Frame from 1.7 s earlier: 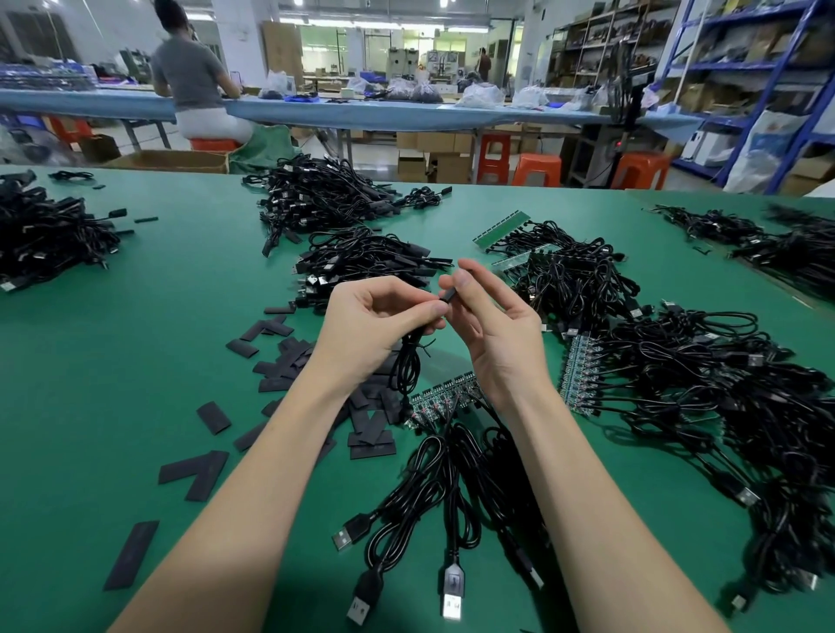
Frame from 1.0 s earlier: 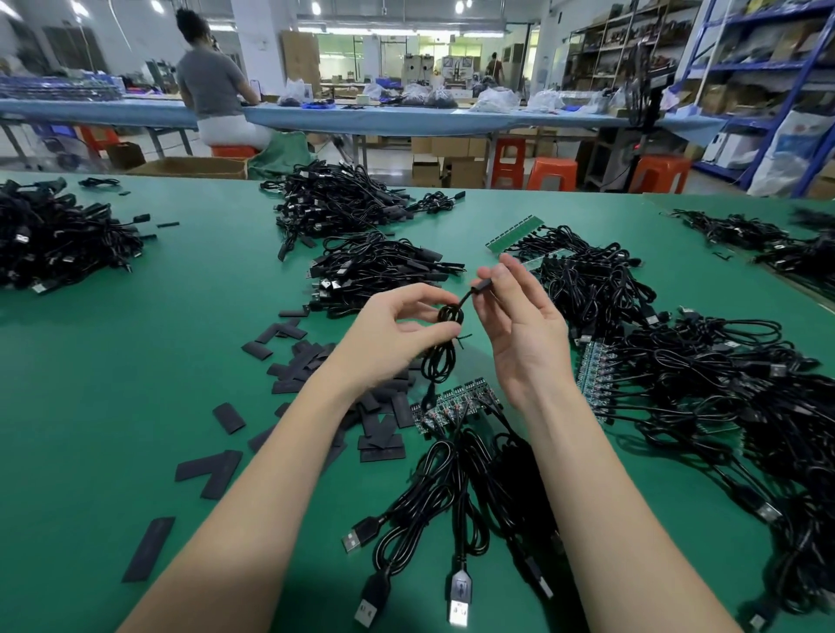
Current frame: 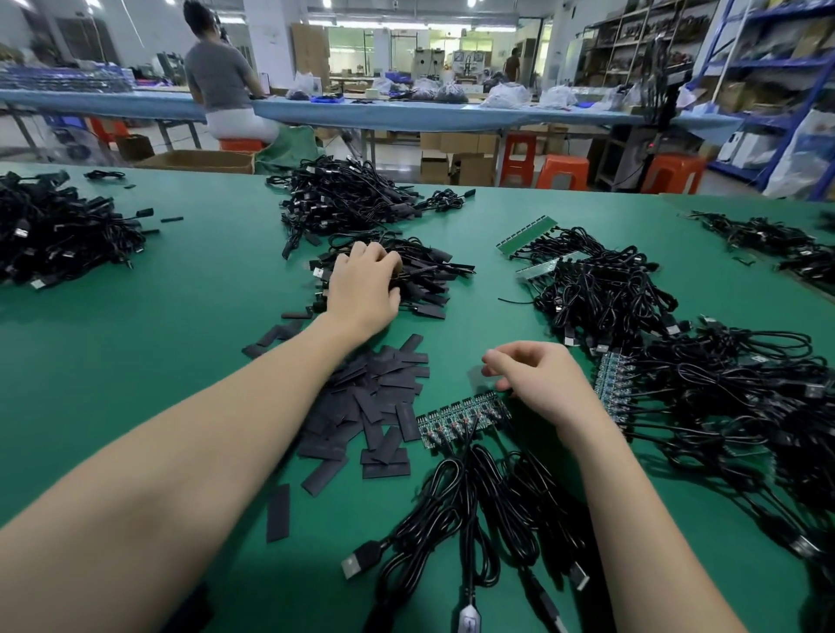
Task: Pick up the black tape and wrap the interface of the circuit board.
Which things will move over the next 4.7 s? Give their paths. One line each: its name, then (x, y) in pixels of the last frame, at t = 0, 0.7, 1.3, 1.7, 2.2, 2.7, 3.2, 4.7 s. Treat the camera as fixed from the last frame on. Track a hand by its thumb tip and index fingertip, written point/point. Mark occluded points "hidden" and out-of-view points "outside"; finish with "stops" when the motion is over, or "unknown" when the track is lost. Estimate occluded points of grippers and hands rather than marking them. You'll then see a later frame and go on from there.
circuit board strip with cables: (468, 454) (468, 455) (471, 468) (461, 477) (429, 474) stops
coiled black USB cable: hidden hidden (539, 482) (540, 475) (528, 424) (503, 444) (422, 444) (381, 431)
left hand: (397, 286)/(395, 266) (413, 308)/(411, 308) (478, 310)/(460, 375) (458, 301)/(455, 368) (489, 332)/(487, 322) (482, 332)/(482, 317) (460, 318)/(475, 307) (423, 323)/(423, 311)
right hand: (486, 351)/(481, 366) (480, 374)/(486, 388) (483, 366)/(484, 369) (479, 362)/(476, 363) (473, 307)/(476, 311) (487, 412)/(496, 426) (469, 342)/(465, 350) (419, 365)/(433, 353)

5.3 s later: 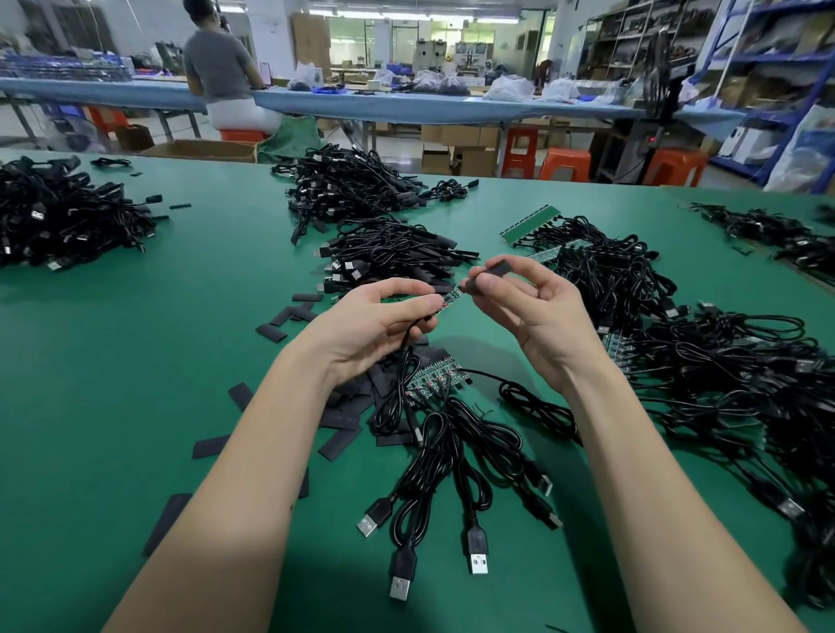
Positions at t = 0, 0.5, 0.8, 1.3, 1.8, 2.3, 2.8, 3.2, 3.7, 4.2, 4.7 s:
coiled black USB cable: (393, 399) (393, 400) (391, 400) (388, 401) (405, 390) (405, 392) (404, 393) (405, 392) (407, 390) (417, 382) (413, 384)
black tape sleeve: (491, 273) (484, 281) (481, 287) (467, 305) (494, 289) (491, 294) (492, 297) (499, 293) (488, 297) (474, 288) (469, 296)
left hand: (440, 303)/(439, 292) (438, 304)/(435, 293) (437, 308)/(434, 297) (435, 321)/(432, 308) (458, 316)/(451, 301) (460, 321)/(460, 313) (460, 322)/(460, 315) (461, 319)/(460, 313) (463, 317)/(460, 310) (461, 319)/(456, 303) (461, 317)/(456, 304)
right hand: (483, 284)/(487, 268) (473, 288)/(476, 275) (472, 299)/(478, 277) (460, 321)/(463, 296) (486, 295)/(491, 282) (484, 299)/(487, 289) (482, 303)/(485, 292) (490, 297)/(490, 287) (481, 300)/(478, 292) (474, 286)/(474, 267) (475, 282)/(472, 266)

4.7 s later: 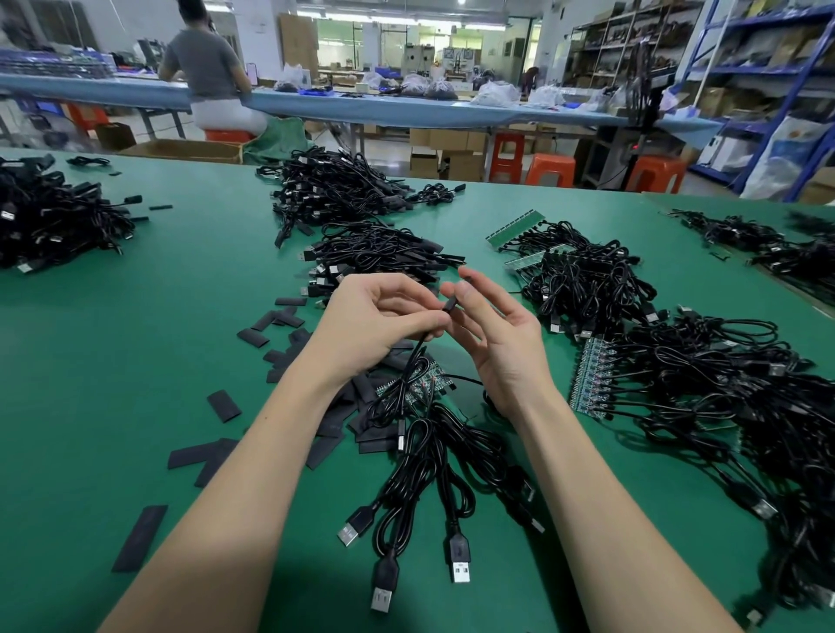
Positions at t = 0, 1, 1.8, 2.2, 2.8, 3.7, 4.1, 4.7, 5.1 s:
circuit board strip with cables: (425, 428) (425, 428) (425, 428) (421, 423) (430, 417) (415, 427) (405, 439) stops
coiled black USB cable: (397, 390) (401, 382) (381, 230) (393, 250) hidden hidden hidden hidden hidden
black tape sleeve: (453, 301) (452, 290) (425, 225) hidden hidden hidden hidden hidden hidden
coiled black USB cable: (498, 411) (498, 411) (498, 411) (498, 411) (513, 408) (483, 437) (476, 404) (410, 385) (419, 388)
left hand: (445, 322)/(439, 309) (442, 313)/(435, 297) (386, 211)/(396, 210) (386, 242)/(383, 217) (435, 300)/(434, 340) (449, 295)/(432, 362) (442, 314)/(444, 305) (408, 292)/(398, 298) (420, 314)/(421, 298)
right hand: (458, 287)/(456, 271) (463, 281)/(461, 271) (471, 313)/(462, 314) (437, 350)/(445, 363) (442, 352)/(444, 350) (452, 337)/(442, 332) (444, 290)/(441, 292) (395, 370)/(399, 361) (434, 341)/(436, 330)

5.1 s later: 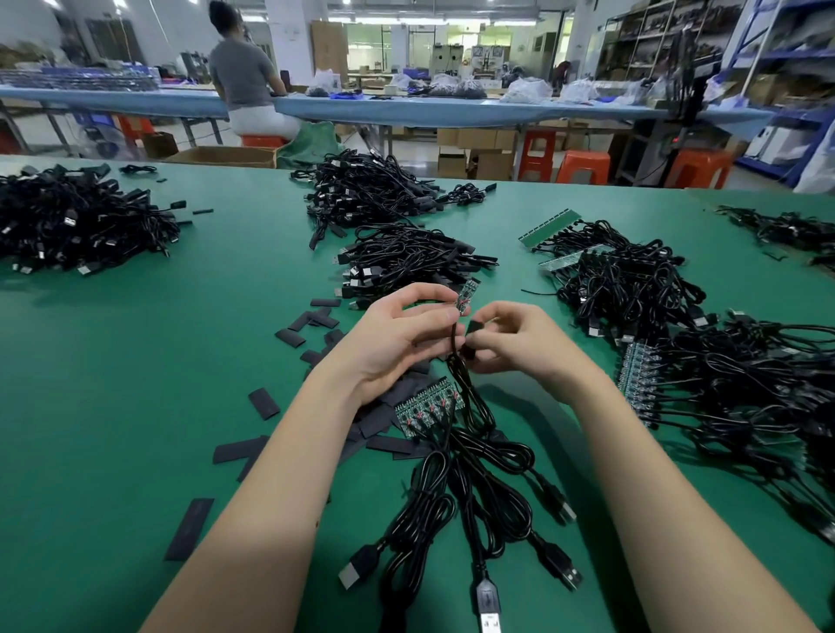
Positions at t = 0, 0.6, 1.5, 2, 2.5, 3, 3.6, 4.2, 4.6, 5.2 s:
coiled black USB cable: (470, 395) (476, 398) (471, 396) (473, 397) (477, 394) (478, 394) (478, 398) (485, 394) (482, 394) (488, 371)
black tape sleeve: (472, 335) (520, 275) (515, 285) (498, 289) (512, 294) (511, 295) (508, 304) (498, 298) (495, 300) (522, 288)
left hand: (456, 317)/(456, 301) (472, 318)/(481, 307) (466, 316)/(482, 311) (466, 313)/(469, 310) (486, 324)/(484, 316) (488, 321)/(483, 313) (489, 328)/(489, 319) (489, 317)/(483, 310) (487, 315)/(480, 310) (502, 334)/(497, 324)
right hand: (469, 344)/(471, 333) (513, 280)/(515, 268) (509, 292)/(509, 280) (488, 297)/(495, 284) (513, 295)/(505, 289) (511, 300)/(501, 290) (506, 303)/(496, 301) (508, 285)/(513, 264) (506, 290)/(506, 272) (532, 278)/(537, 271)

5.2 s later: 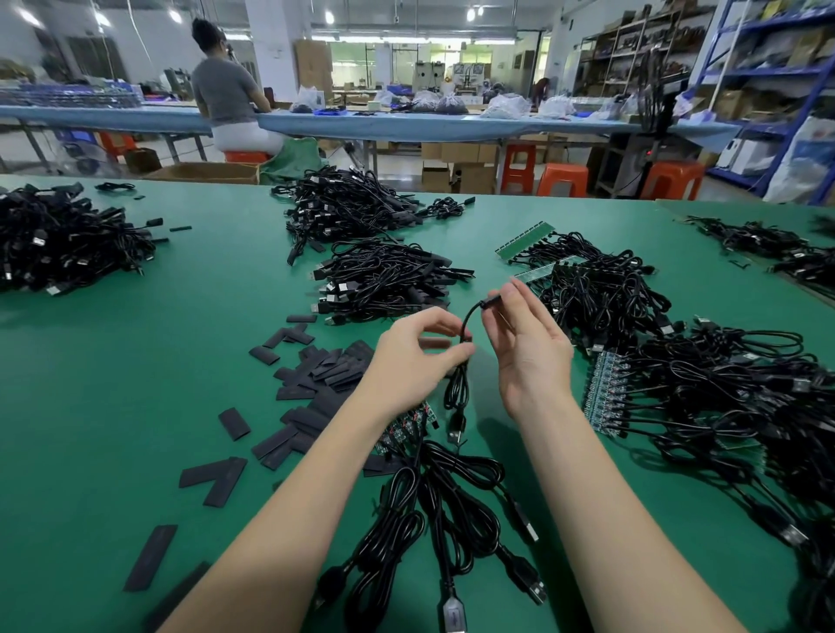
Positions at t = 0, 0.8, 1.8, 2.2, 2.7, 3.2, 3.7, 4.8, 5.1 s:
circuit board strip with cables: (419, 462) (419, 462) (424, 433) (413, 433) (416, 435) (419, 429) stops
coiled black USB cable: (458, 384) (390, 263) hidden hidden hidden hidden hidden hidden hidden
coiled black USB cable: hidden hidden (464, 457) (453, 458) (413, 431) (385, 438) (372, 434) (358, 432) (339, 432)
black tape sleeve: hidden hidden hidden hidden hidden hidden (456, 354) (456, 301) (455, 327)
left hand: (473, 347)/(468, 337) (382, 258)/(390, 259) (409, 309)/(395, 369) (422, 310)/(387, 372) (424, 309)/(422, 372) (419, 336)/(413, 324) (419, 335)/(418, 331) (424, 343)/(428, 340) (424, 360)/(425, 350)
right hand: (500, 291)/(505, 285) (461, 329)/(451, 330) (430, 373)/(427, 367) (421, 372)/(419, 368) (431, 342)/(429, 340) (446, 351)/(440, 344) (454, 357)/(460, 352) (446, 306)/(444, 297) (452, 329)/(448, 317)

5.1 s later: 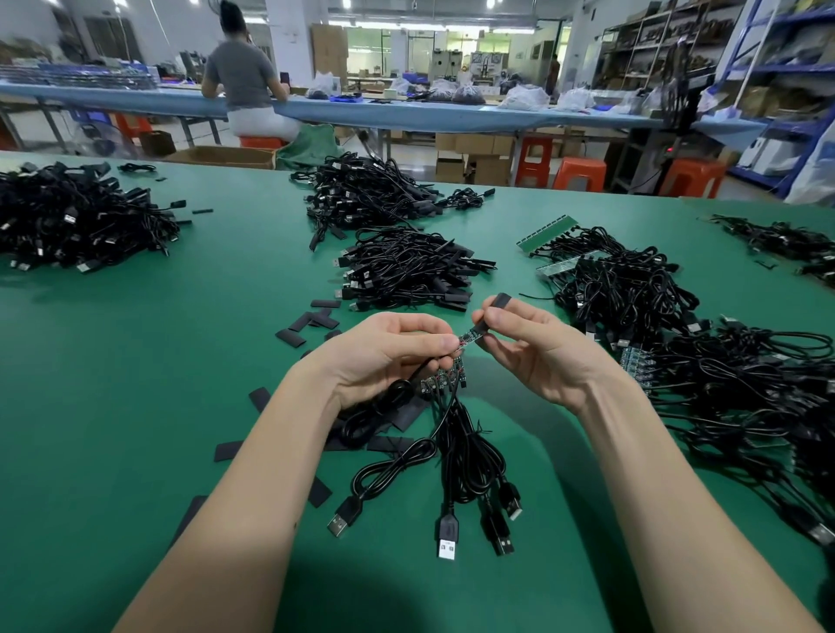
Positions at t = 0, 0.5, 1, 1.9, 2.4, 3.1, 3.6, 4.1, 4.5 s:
coiled black USB cable: (374, 412) (380, 407) (391, 389) (393, 389) (399, 387) (403, 385) stops
left hand: (460, 346)/(460, 336) (454, 337)/(457, 333) (461, 337)/(458, 324) (469, 334)/(460, 322) stops
right hand: (487, 317)/(484, 304) (474, 328)/(474, 309) (488, 308)/(485, 304) (478, 308)/(471, 299) (479, 308)/(476, 293) (477, 310)/(475, 290) (480, 303)/(479, 282) stops

